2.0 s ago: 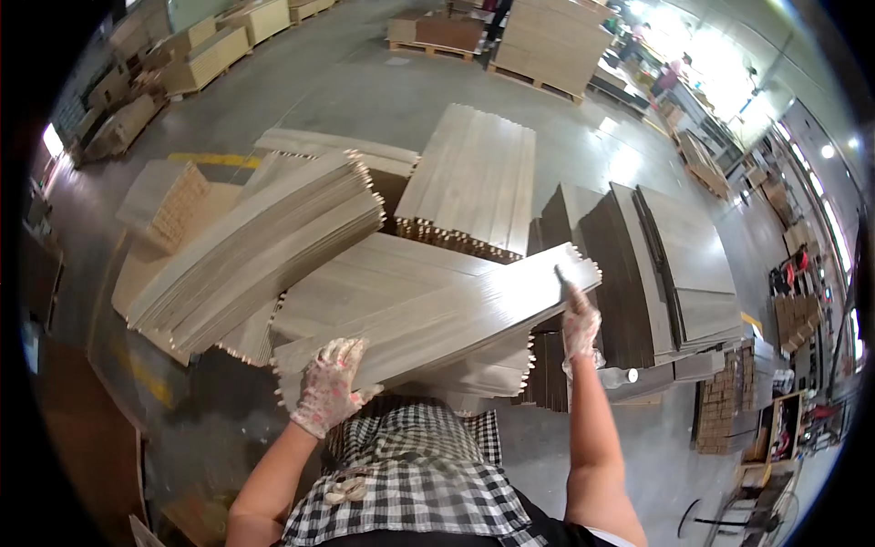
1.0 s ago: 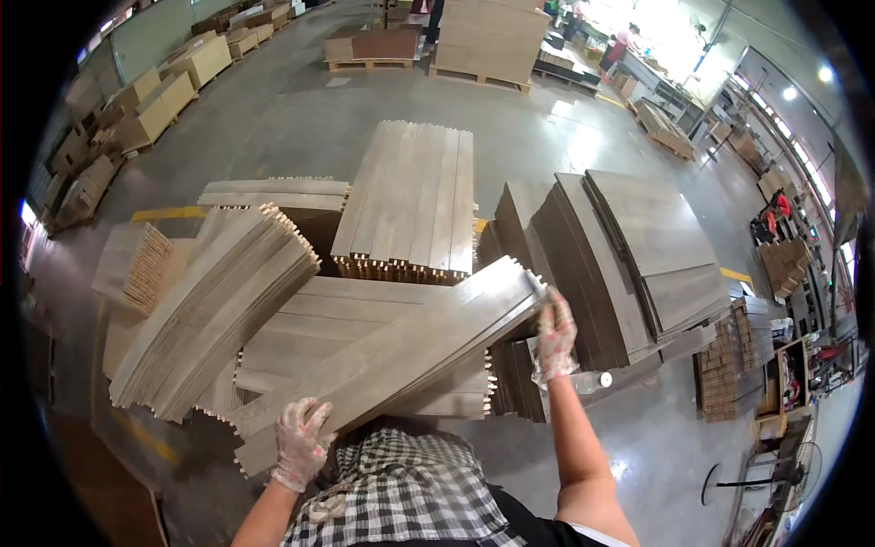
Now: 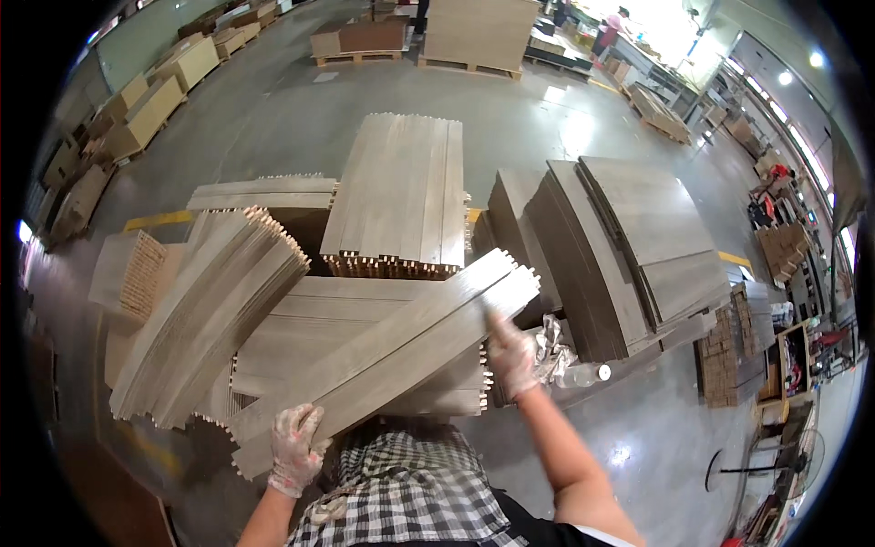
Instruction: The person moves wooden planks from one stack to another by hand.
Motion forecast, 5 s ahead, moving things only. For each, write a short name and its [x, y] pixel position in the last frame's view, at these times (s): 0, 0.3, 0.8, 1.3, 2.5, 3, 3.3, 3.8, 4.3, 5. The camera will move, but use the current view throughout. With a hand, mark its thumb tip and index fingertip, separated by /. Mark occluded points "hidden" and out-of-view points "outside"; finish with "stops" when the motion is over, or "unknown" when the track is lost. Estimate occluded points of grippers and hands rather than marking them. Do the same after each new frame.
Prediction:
metal scraper blade: [487, 305] [492, 300] [416, 358] [364, 387] [288, 432] [266, 446] [271, 448] [265, 445] [491, 294] [490, 277]
grey wooden plank with dowels: [407, 365] [385, 376] [363, 391] [362, 393] [328, 414] [331, 416] [334, 415] [338, 412] [378, 383] [383, 378]
left hand: [329, 444]/[318, 411] [331, 441]/[307, 404] [335, 439]/[309, 398] [343, 439]/[307, 391] [259, 458]/[254, 452] [254, 451]/[257, 450] [255, 453]/[258, 447] [211, 458]/[202, 441] [314, 425]/[305, 407] [388, 408]/[365, 370]
right hand: [497, 339]/[490, 308] [491, 332]/[493, 307] [436, 384]/[423, 358] [397, 416]/[379, 397] [321, 451]/[292, 431] [303, 467]/[275, 443] [305, 470]/[277, 450] [289, 476]/[269, 458] [513, 315]/[509, 301] [493, 286]/[494, 264]

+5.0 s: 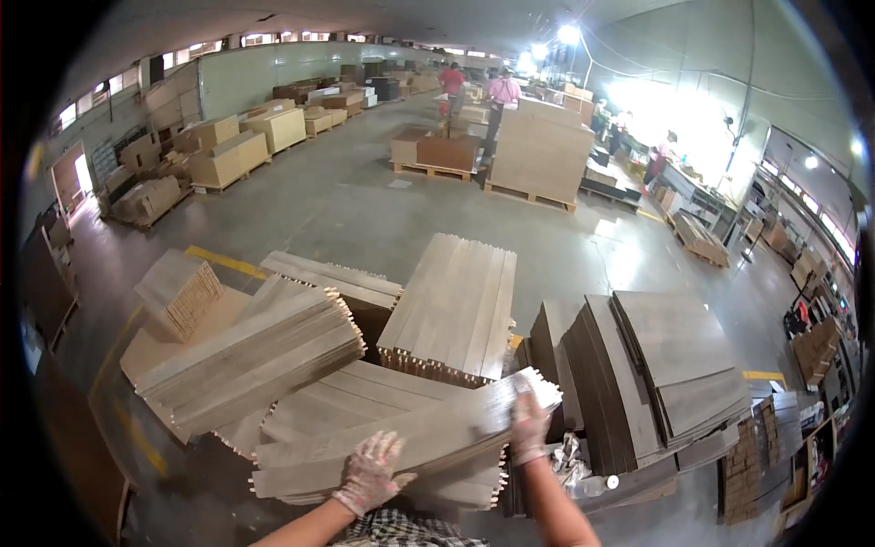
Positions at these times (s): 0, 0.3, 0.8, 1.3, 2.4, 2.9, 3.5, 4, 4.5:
metal scraper blade: [521, 384] [435, 391] [491, 354] [507, 418] [451, 457] [454, 461] [425, 444] [405, 439] [423, 442]
grey wooden plank with dowels: [417, 449] [409, 449] [409, 448] [274, 396] [275, 383] stops
left hand: [412, 477]/[401, 441] [396, 487]/[380, 443] [404, 475]/[400, 441] [271, 421]/[262, 393] [260, 400]/[253, 380] [254, 409]/[240, 382] [206, 430]/[185, 408] [226, 411]/[223, 395] [222, 402]/[223, 395]
right hand: [522, 392]/[526, 374] [448, 404]/[450, 386] [506, 367]/[509, 353] [509, 437]/[505, 426] [453, 475]/[452, 472] [456, 476]/[456, 472] [432, 461]/[431, 460] [413, 455]/[412, 452] [427, 457]/[428, 455]

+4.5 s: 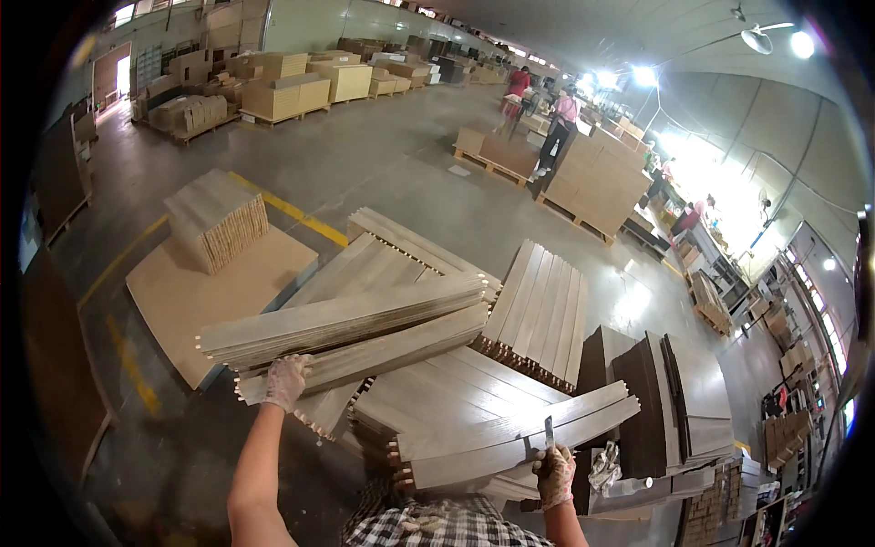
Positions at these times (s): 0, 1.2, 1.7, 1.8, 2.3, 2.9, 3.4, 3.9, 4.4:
metal scraper blade: [550, 432] [553, 441] [543, 430] [595, 420] [641, 402] [580, 427] [529, 440] [402, 487] [589, 417]
grey wooden plank with dowels: [533, 447] [533, 447] [533, 447] [533, 447] [546, 437] [543, 441] [532, 448] [532, 448] [553, 442]
left hand: [304, 369]/[305, 361] [354, 379]/[347, 358] [480, 481]/[482, 440] [472, 480]/[480, 442] [475, 480]/[477, 445] [483, 475]/[479, 440] [395, 475]/[384, 452] [369, 476]/[361, 454] [490, 476]/[500, 446]
right hand: [552, 446]/[550, 444] [556, 453]/[550, 454] [551, 454]/[555, 432] [591, 438]/[597, 422] [637, 415]/[640, 401] [570, 446]/[571, 431] [520, 473]/[526, 446] [433, 503]/[429, 477] [591, 438]/[592, 426]

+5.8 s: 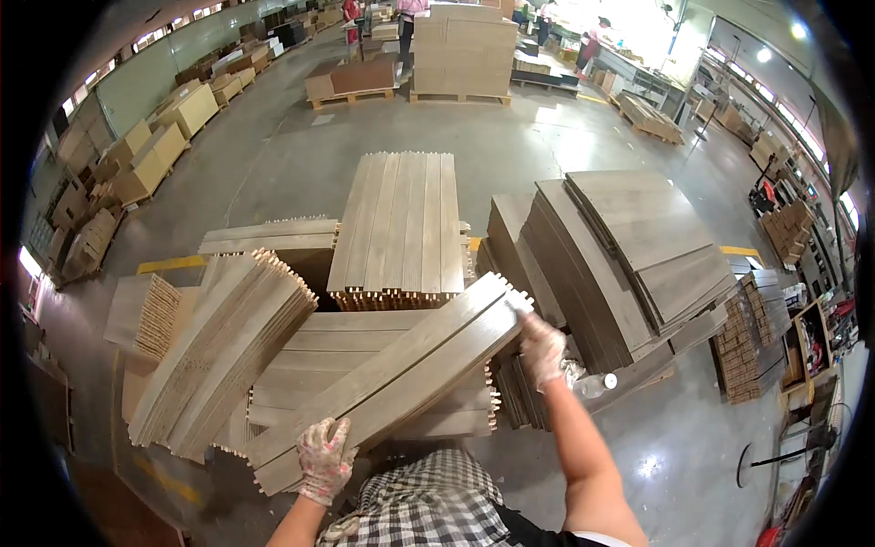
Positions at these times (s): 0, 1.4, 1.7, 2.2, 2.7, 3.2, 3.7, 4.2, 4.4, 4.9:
metal scraper blade: [515, 305] [472, 333] [439, 360] [367, 418] [296, 471] [295, 466] [539, 284] [546, 305] [533, 325] [520, 392]
grey wooden plank with dowels: [407, 392] [398, 400] [397, 402] [377, 413] [380, 410] [380, 410] [393, 404] [371, 399] [336, 401] [233, 382]
left hand: [347, 453]/[347, 421] [353, 452]/[335, 416] [362, 450]/[333, 414] [273, 480]/[241, 461] [245, 492]/[223, 473] [248, 478]/[226, 460] [388, 438]/[376, 402] [361, 408]/[362, 385] [327, 418]/[314, 379] [238, 411]/[222, 375]
right hand: [520, 333]/[516, 317] [473, 374]/[468, 352] [435, 391]/[439, 370] [378, 446]/[369, 421] [327, 475]/[306, 462] [330, 482]/[308, 465] [558, 299]/[557, 287] [553, 319]/[551, 308] [540, 338]/[539, 324] [530, 412]/[528, 399]

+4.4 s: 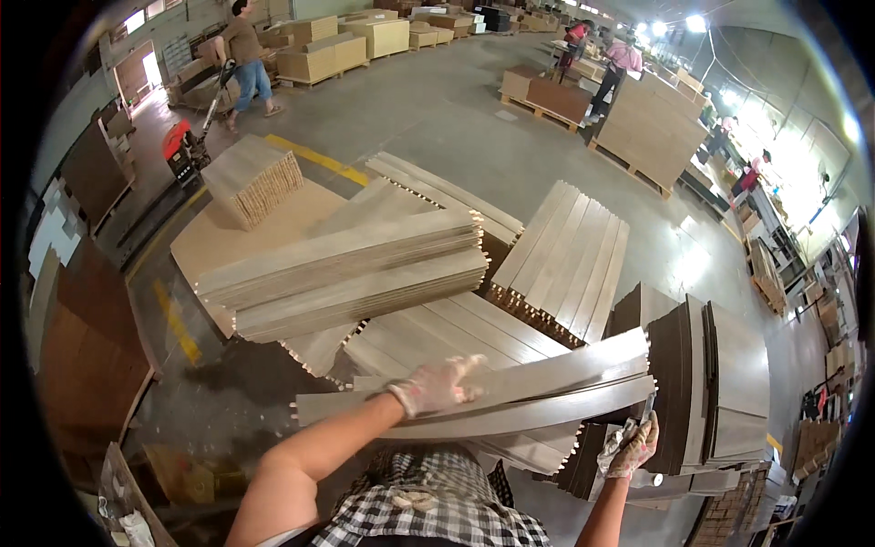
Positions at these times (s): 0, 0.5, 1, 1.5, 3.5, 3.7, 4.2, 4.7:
metal scraper blade: [648, 406] [612, 452] [588, 501] [516, 408] [642, 380] [633, 381] [674, 380] [609, 388]
grey wooden plank with dowels: [479, 387] [361, 308] [358, 296] [359, 287] stops
grey wooden plank with dowels: [513, 417] [513, 417] [513, 417] [513, 417] [534, 410] [535, 411] [543, 411] [525, 416]
left hand: [472, 400]/[475, 358] [350, 338]/[356, 296] [342, 298]/[346, 288] [440, 420]/[458, 396] [425, 443]/[438, 410] [424, 448]/[441, 411] [425, 448]/[447, 412] [437, 448]/[444, 405]
right hand: [648, 418]/[651, 407] [612, 470]/[614, 461] [591, 510]/[592, 502] [531, 448]/[536, 419] [642, 399]/[643, 389] [633, 403]/[636, 390] [666, 398]/[676, 379] [590, 417]/[598, 397]

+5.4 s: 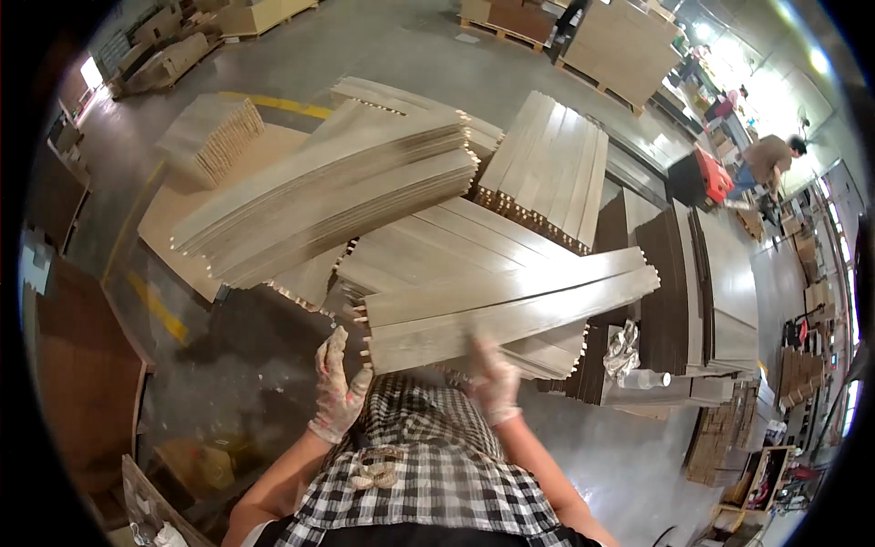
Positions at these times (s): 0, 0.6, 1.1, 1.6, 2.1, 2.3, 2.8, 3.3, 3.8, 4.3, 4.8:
metal scraper blade: [470, 334] [362, 384] [614, 284] [669, 261] [648, 296] [624, 294] [504, 331] [527, 317] [509, 315] [470, 325] [406, 341]
grey wooden plank with dowels: [517, 323] [517, 323] [548, 312] [560, 307] [553, 313] [555, 312] [544, 315] [525, 318] stops
left hand: [373, 371]/[342, 331] [314, 348]/[296, 319] [467, 359]/[472, 315] [447, 356]/[471, 310] [467, 357]/[482, 322] [470, 358]/[483, 323] [469, 356]/[470, 302] [454, 359]/[441, 309] [325, 351]/[296, 319] [372, 359]/[369, 353] [377, 348]/[377, 346]
right hand: [479, 361]/[481, 331] [408, 382]/[399, 356] [617, 310]/[621, 294] [669, 270]/[669, 263] [643, 310]/[648, 295] [624, 315]/[627, 295] [538, 352]/[543, 323] [532, 355]/[536, 323] [479, 353]/[482, 321] [457, 356]/[467, 331] [437, 367]/[433, 336]

